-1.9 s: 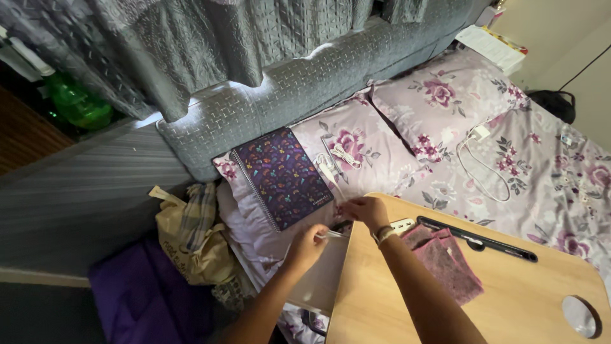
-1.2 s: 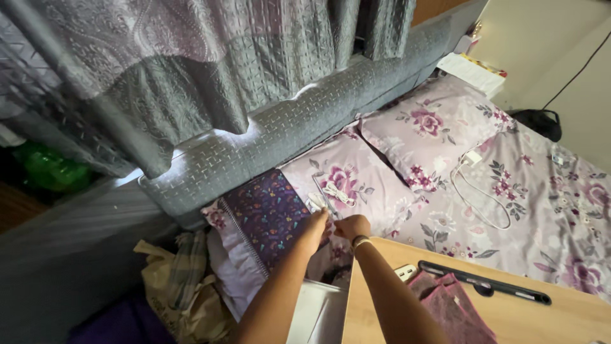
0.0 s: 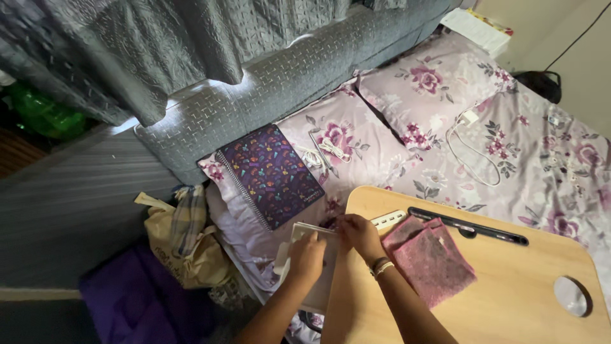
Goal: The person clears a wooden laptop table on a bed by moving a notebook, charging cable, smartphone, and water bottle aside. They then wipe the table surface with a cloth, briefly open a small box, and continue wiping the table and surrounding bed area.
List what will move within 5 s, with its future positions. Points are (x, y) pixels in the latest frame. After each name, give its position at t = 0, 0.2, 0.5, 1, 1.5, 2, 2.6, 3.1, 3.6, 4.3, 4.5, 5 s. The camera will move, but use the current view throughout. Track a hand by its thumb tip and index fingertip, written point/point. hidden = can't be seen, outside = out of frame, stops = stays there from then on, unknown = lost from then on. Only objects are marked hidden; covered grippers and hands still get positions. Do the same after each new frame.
small white paper pad: hidden hidden (304, 223) (297, 206) (266, 149) stops
pink cleaning cloth: (430, 259) (430, 259) (430, 259) (430, 259) (430, 259) (429, 260) (434, 174) (297, 257) (357, 114) (374, 87) (313, 257) (307, 216)
left hand: (318, 252)/(320, 247) (315, 245)/(318, 240) (287, 219)/(281, 216) (269, 217)/(265, 212) (283, 253)/(283, 245) (311, 257)/(316, 248) (267, 278)/(268, 270) (259, 271)/(252, 262) (261, 271)/(250, 262) (263, 271)/(252, 259) (261, 271)/(256, 258) (252, 212)/(263, 205)
right hand: (344, 222)/(340, 222) (345, 230)/(340, 227) (341, 226)/(335, 225) (310, 206)/(311, 209) (316, 177)/(319, 173) (404, 244)/(409, 232) (488, 181)/(491, 174) (348, 255)/(346, 248) (341, 206)/(330, 186) (365, 194)/(347, 166) (329, 257)/(313, 243) (354, 246)/(341, 230)

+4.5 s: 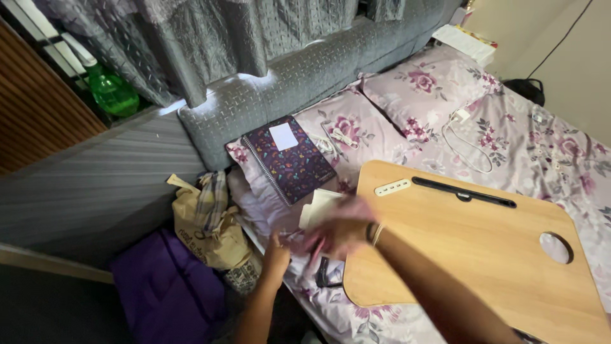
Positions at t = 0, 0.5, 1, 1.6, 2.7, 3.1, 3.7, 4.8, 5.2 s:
pink cleaning cloth: (334, 225) (334, 177) outside (337, 218) (419, 273) outside (488, 288) (471, 273) (471, 273)
left hand: (288, 238)/(282, 229) (288, 172)/(295, 170) (340, 218)/(339, 217) (356, 226)/(339, 209) (392, 223)/(391, 214) (490, 290)/(473, 242) (452, 282)/(471, 268) (445, 301)/(464, 274) (473, 295)/(466, 229)
right hand: (349, 222)/(334, 211) (376, 196)/(364, 186) outside (391, 213)/(376, 200) (459, 278)/(441, 262) (574, 282)/(585, 280) outside outside outside

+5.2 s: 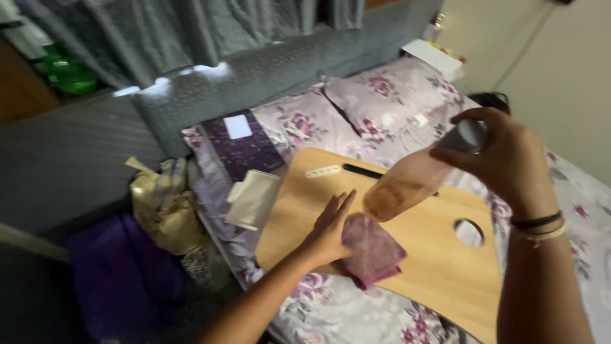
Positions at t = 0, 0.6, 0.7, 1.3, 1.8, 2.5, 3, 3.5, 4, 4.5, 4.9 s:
pink water bottle with grey cap: (420, 175) (144, 144) (119, 142) (90, 87) (79, 40) (85, 16) (78, 28) (85, 31) (92, 34) (102, 49) hidden
grey and mauve curtain: (191, 33) (191, 33) (191, 33) (191, 33) (191, 33) (191, 33) (191, 33) outside outside outside outside
left hand: (356, 253)/(350, 193) (199, 182)/(145, 146) (169, 176)/(110, 141) (107, 155)/(54, 135) (99, 164)/(68, 156) (103, 179)/(74, 175) (105, 137)/(86, 120) outside (71, 8)/outside (71, 10)/outside (69, 1)/outside
right hand: (438, 153)/(460, 123) (165, 162)/(165, 110) (142, 179)/(138, 125) (106, 109)/(109, 74) (89, 62)/(96, 35) (84, 35)/(106, 10) (92, 27)/(99, 12) outside outside outside outside

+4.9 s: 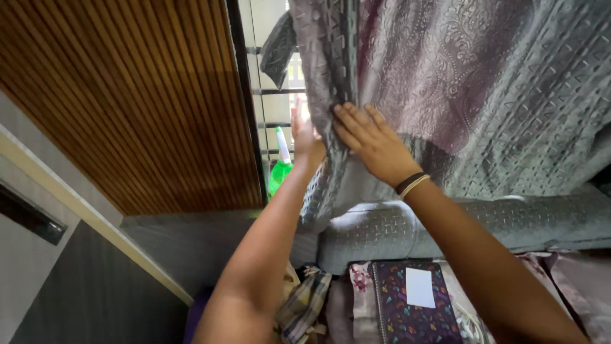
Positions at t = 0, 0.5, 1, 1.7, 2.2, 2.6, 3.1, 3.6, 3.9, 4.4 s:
grey and mauve curtain: (444, 105) (380, 155) stops
left hand: (318, 129)/(318, 108) (310, 257)/(315, 233) outside outside outside outside outside outside outside outside
right hand: (355, 145)/(336, 122) (388, 267)/(378, 245) outside outside outside unknown

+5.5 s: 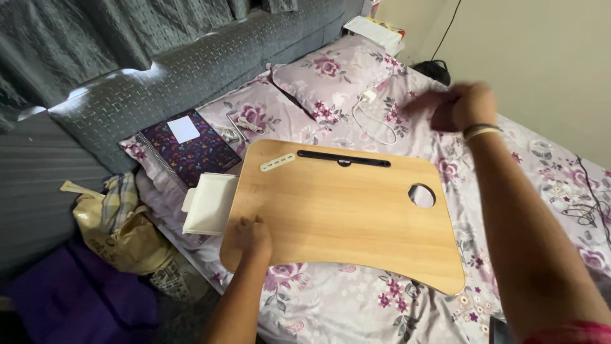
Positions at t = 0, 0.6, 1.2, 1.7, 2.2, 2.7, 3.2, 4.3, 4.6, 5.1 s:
pink cleaning cloth: (436, 108) (285, 282) (511, 208) (272, 206) (235, 236) (246, 4) (207, 22) (164, 211) (172, 204) (145, 229)
left hand: (259, 215)/(243, 218) (246, 224)/(253, 221) (249, 224)/(247, 223) (246, 229)/(245, 219) (187, 220)/(183, 208) (178, 229)/(175, 219) (168, 228)/(164, 221) (142, 212)/(150, 207) (159, 209)/(143, 177) (145, 209)/(136, 203)
right hand: (455, 98)/(449, 93) (313, 230)/(311, 234) (497, 173)/(497, 173) (299, 189)/(288, 184) (254, 197)/(247, 198) (213, 109)/(197, 90) (234, 75)/(217, 46) (176, 196)/(148, 195) (167, 185)/(152, 177) (277, 177)/(286, 163)

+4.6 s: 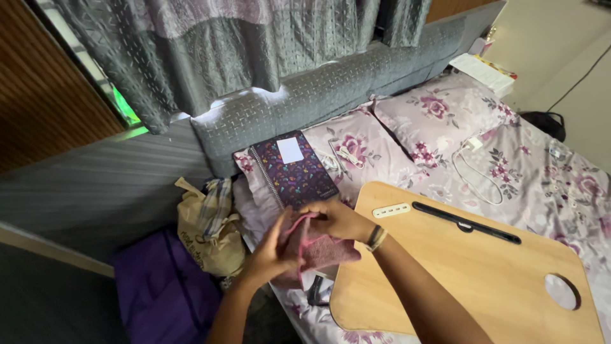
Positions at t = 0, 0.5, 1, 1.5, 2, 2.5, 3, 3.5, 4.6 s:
pink cleaning cloth: (310, 248) (251, 247) (300, 242) (292, 244) (314, 225) (316, 257) (381, 242) (428, 212) (429, 238)
left hand: (296, 250)/(282, 212) (255, 228)/(247, 219) (299, 217)/(307, 218) (290, 224)/(289, 223) (332, 239)/(332, 223) (321, 250)/(326, 242) (368, 205)/(370, 202) (385, 202)/(392, 201) (388, 202)/(392, 198)
right hand: (312, 230)/(297, 216) (391, 225)/(402, 212) (388, 244)/(403, 224) (389, 243)/(403, 224) (389, 243)/(403, 224) (389, 243)/(401, 224) (414, 228)/(399, 225) (451, 221)/(456, 207) (457, 226)/(456, 209)

